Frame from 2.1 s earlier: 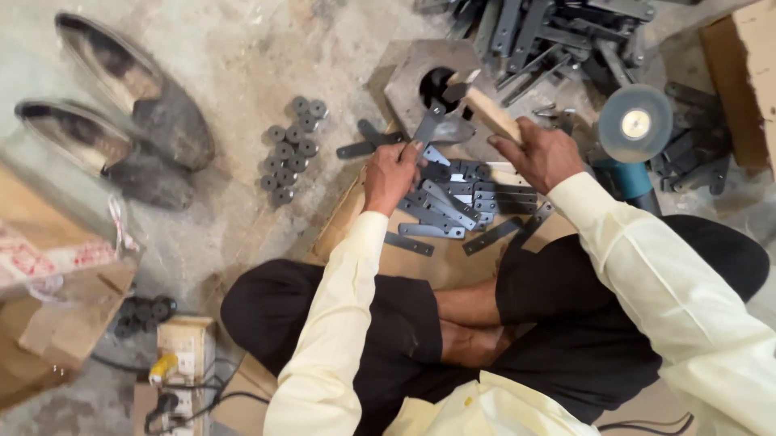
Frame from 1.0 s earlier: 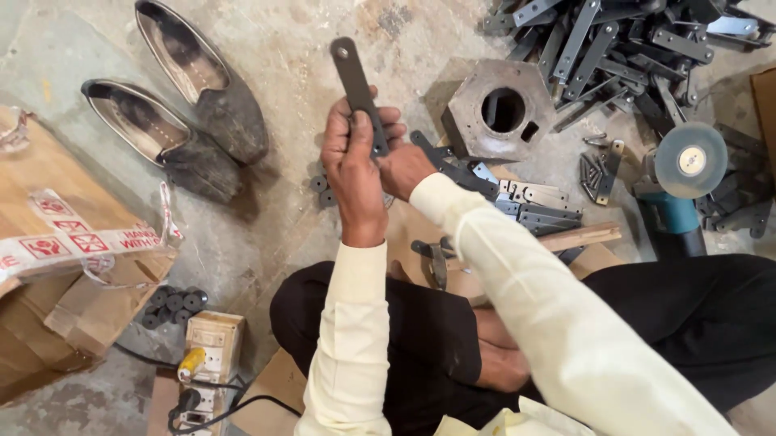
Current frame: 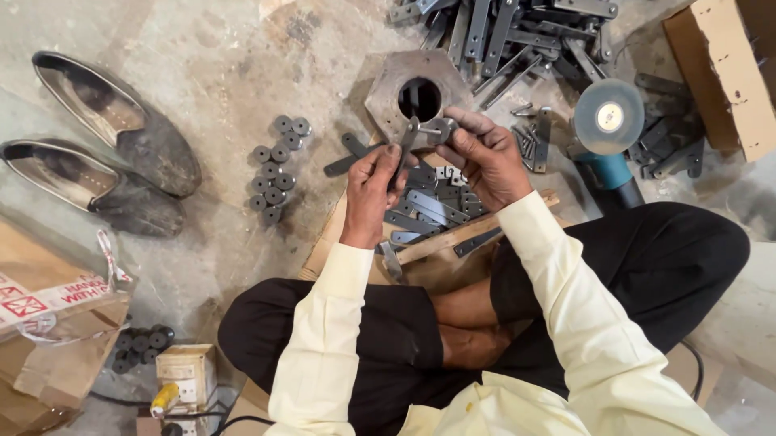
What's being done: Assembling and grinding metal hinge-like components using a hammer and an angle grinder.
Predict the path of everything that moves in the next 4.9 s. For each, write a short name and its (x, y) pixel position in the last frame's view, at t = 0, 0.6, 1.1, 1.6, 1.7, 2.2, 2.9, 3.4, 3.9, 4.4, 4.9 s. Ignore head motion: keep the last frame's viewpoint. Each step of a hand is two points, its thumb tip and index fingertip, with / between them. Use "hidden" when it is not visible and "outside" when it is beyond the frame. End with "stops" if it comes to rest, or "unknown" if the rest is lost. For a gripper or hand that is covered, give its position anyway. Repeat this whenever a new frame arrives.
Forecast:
dark metal link plate with pin: (404, 151) (427, 163) (414, 152) stops
round metal roller: (445, 128) (447, 135) (425, 130) (427, 131) (425, 132) (423, 130) (423, 131) (423, 131) (421, 130) hidden hidden
grey metal link plate: hidden hidden hidden hidden hidden hidden hidden (461, 195) (440, 172) (432, 158) (422, 165)
dark metal link plate: hidden hidden hidden (437, 202) (438, 190) (457, 180) hidden hidden hidden hidden hidden
left hand: (393, 147)/(412, 164) (418, 155)/(437, 174) (405, 159)/(416, 175) (405, 159)/(412, 173) stops
right hand: (462, 133)/(450, 113) (449, 146)/(455, 122) (442, 172)/(447, 155) (456, 214)/(453, 202) (462, 208)/(460, 196) (469, 185)/(467, 173) (407, 213)/(410, 198) (473, 157)/(468, 158) (444, 164)/(437, 157) (434, 145)/(436, 146) (422, 149)/(425, 159)

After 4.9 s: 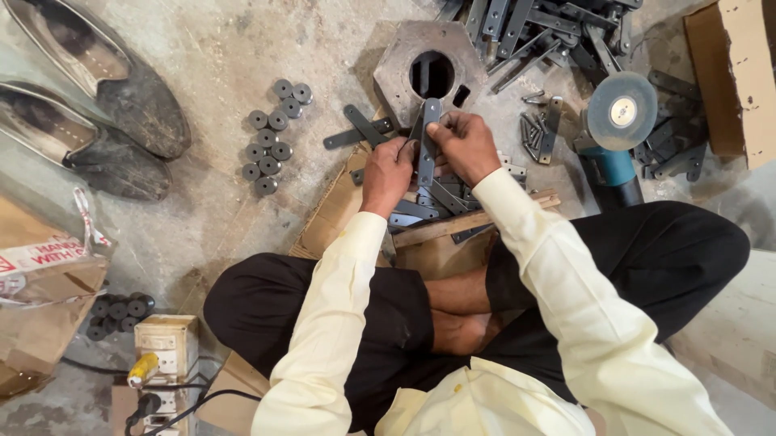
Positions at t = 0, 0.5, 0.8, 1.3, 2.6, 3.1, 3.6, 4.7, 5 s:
wooden-handled hammer: (449, 226) (449, 226) (444, 236) (513, 161) (474, 196) (485, 229) stops
teal angle grinder: (614, 165) (614, 165) (614, 165) (614, 165) (614, 165) (614, 165) (609, 152) (590, 95) (565, 102)
grey metal link plate: (428, 145) (419, 132) (420, 130) (422, 132) (407, 120) (414, 125) (410, 134) (421, 133) (423, 135)
left hand: (413, 143)/(420, 152) (421, 156)/(404, 143) (420, 157)/(410, 152) (412, 145)/(409, 166) (394, 126)/(398, 145) (400, 139)/(404, 154) (393, 149)/(404, 163) (404, 147)/(410, 163) (407, 148)/(411, 164)
right hand: (429, 128)/(432, 139) (438, 155)/(437, 160) (453, 242)/(436, 215) (505, 185)/(513, 162) (476, 201)/(482, 176) (623, 186)/(634, 172) (614, 178)/(613, 167) (593, 130)/(594, 82) (563, 134)/(575, 90)

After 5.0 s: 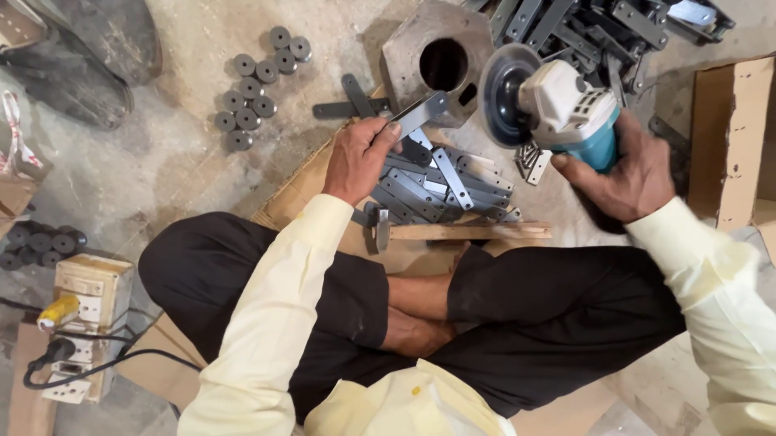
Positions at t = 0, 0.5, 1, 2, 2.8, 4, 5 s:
teal angle grinder: (582, 127) (549, 137) (545, 140) (541, 136) (536, 151) (533, 153) (658, 145)
right hand: (563, 159)/(587, 115) (529, 173)/(573, 122) (529, 177)/(578, 142) (521, 171)/(568, 136) (518, 185)/(559, 140) (514, 187)/(548, 134) (641, 161)/(656, 133)

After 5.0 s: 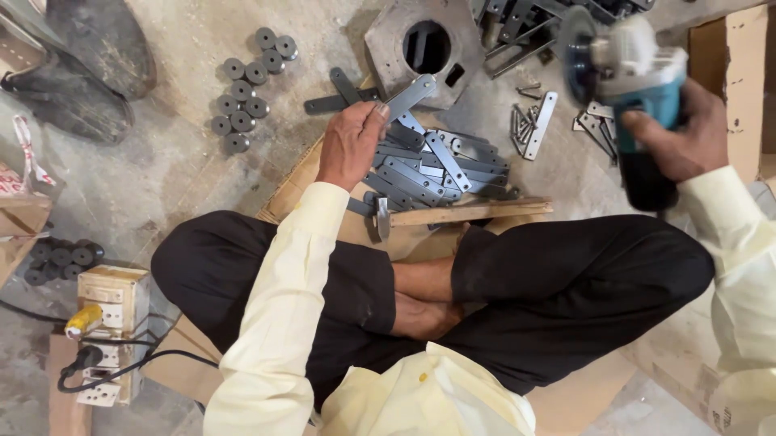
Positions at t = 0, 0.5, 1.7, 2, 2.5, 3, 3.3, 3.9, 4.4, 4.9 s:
wooden-handled hammer: (451, 214) (451, 214) (451, 214) (451, 214) (432, 228) (518, 180) (571, 121) (525, 114) (620, 149) (510, 116)
teal angle grinder: (640, 99) (599, 184) (596, 169) stops
dark metal link plate with pin: (404, 99) (392, 91) (395, 90) (396, 91) (378, 102) (423, 90) (424, 87) (425, 89) (424, 89) (418, 88)
grey metal link plate: (407, 99) (397, 90) (400, 90) (400, 89) (384, 100) (427, 91) (427, 88) (428, 92) (428, 90) (421, 89)
left hand: (382, 107)/(381, 127) (370, 101)/(371, 124) (374, 98)/(373, 121) (374, 96)/(372, 113) (363, 100)/(364, 119) (402, 93)/(394, 112) (403, 90)/(396, 111) (403, 95)/(394, 105) (401, 91)/(394, 112) (398, 96)/(388, 112)
right hand: (627, 119)/(642, 89) (622, 178)/(571, 184) (762, 243)/(761, 229) outside (435, 223)/(433, 210) (510, 197)/(522, 172) (544, 158)/(557, 133) (519, 150)/(536, 136) (522, 157)/(526, 141) (506, 154)/(524, 145)

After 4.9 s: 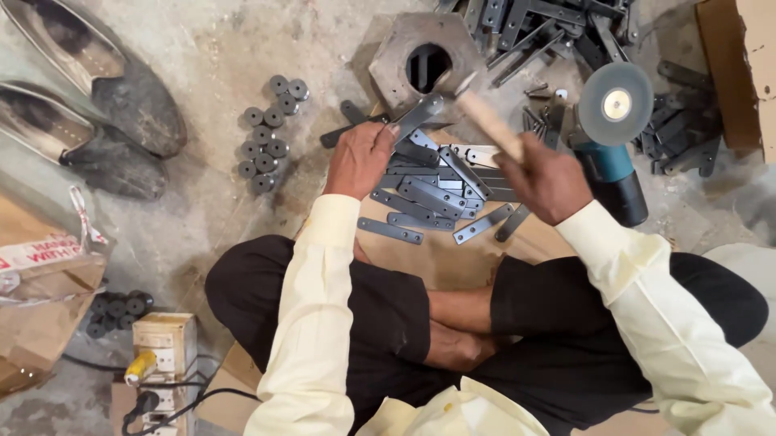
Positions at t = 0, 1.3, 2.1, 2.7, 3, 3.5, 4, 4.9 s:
wooden-handled hammer: (497, 127) (509, 136) (494, 128) (468, 217) (468, 246) stops
dark metal link plate with pin: (412, 116) (412, 118) (412, 111) (380, 85) (437, 120) (484, 150) hidden hidden
round metal roller: hidden hidden hidden (401, 61) (467, 96) (499, 111) hidden hidden
grey metal link plate: (416, 116) (416, 118) (416, 110) (393, 97) (450, 138) (471, 140) hidden hidden
left hand: (395, 126)/(389, 142) (395, 127)/(387, 142) (395, 124)/(389, 147) (361, 101)/(375, 132) (410, 129)/(447, 145) (453, 144)/(462, 172) (322, 56)/(317, 36) (356, 122)/(346, 129)
right hand: (505, 163)/(522, 151) (519, 168)/(528, 156) (499, 164)/(515, 154) (471, 234)/(479, 215) (478, 194)/(481, 173) (526, 102)/(474, 114) unknown

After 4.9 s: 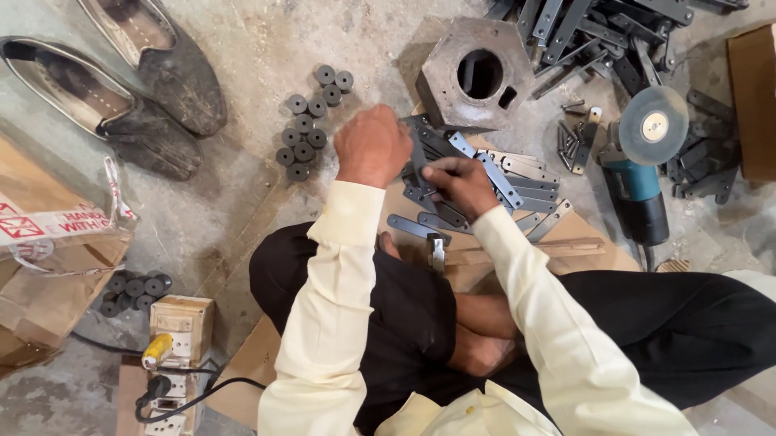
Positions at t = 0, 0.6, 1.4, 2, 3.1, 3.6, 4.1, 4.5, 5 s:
wooden-handled hammer: (483, 256) (483, 256) (483, 256) (483, 256) (483, 256) (504, 262) (587, 139) (564, 102) (561, 102)
grey metal link plate: hidden (299, 32) (485, 140) (475, 131) (472, 129) (477, 122) stops
small metal rivet pin: hidden hidden hidden (537, 103) (497, 99) (498, 98) (500, 97) (500, 101) (502, 92)
left hand: (404, 123)/(390, 128) (320, 37)/(331, 19) (482, 146)/(488, 148) (473, 142)/(478, 149) (474, 138)/(477, 149) (473, 134)/(473, 149) stops
right hand: (427, 171)/(425, 170) (391, 154)/(388, 144) (584, 138)/(590, 124) (541, 108)/(549, 95) (503, 104)/(507, 96) (505, 278)/(498, 251) (605, 176)/(615, 139) (580, 139)/(594, 99) (573, 147)/(590, 99)

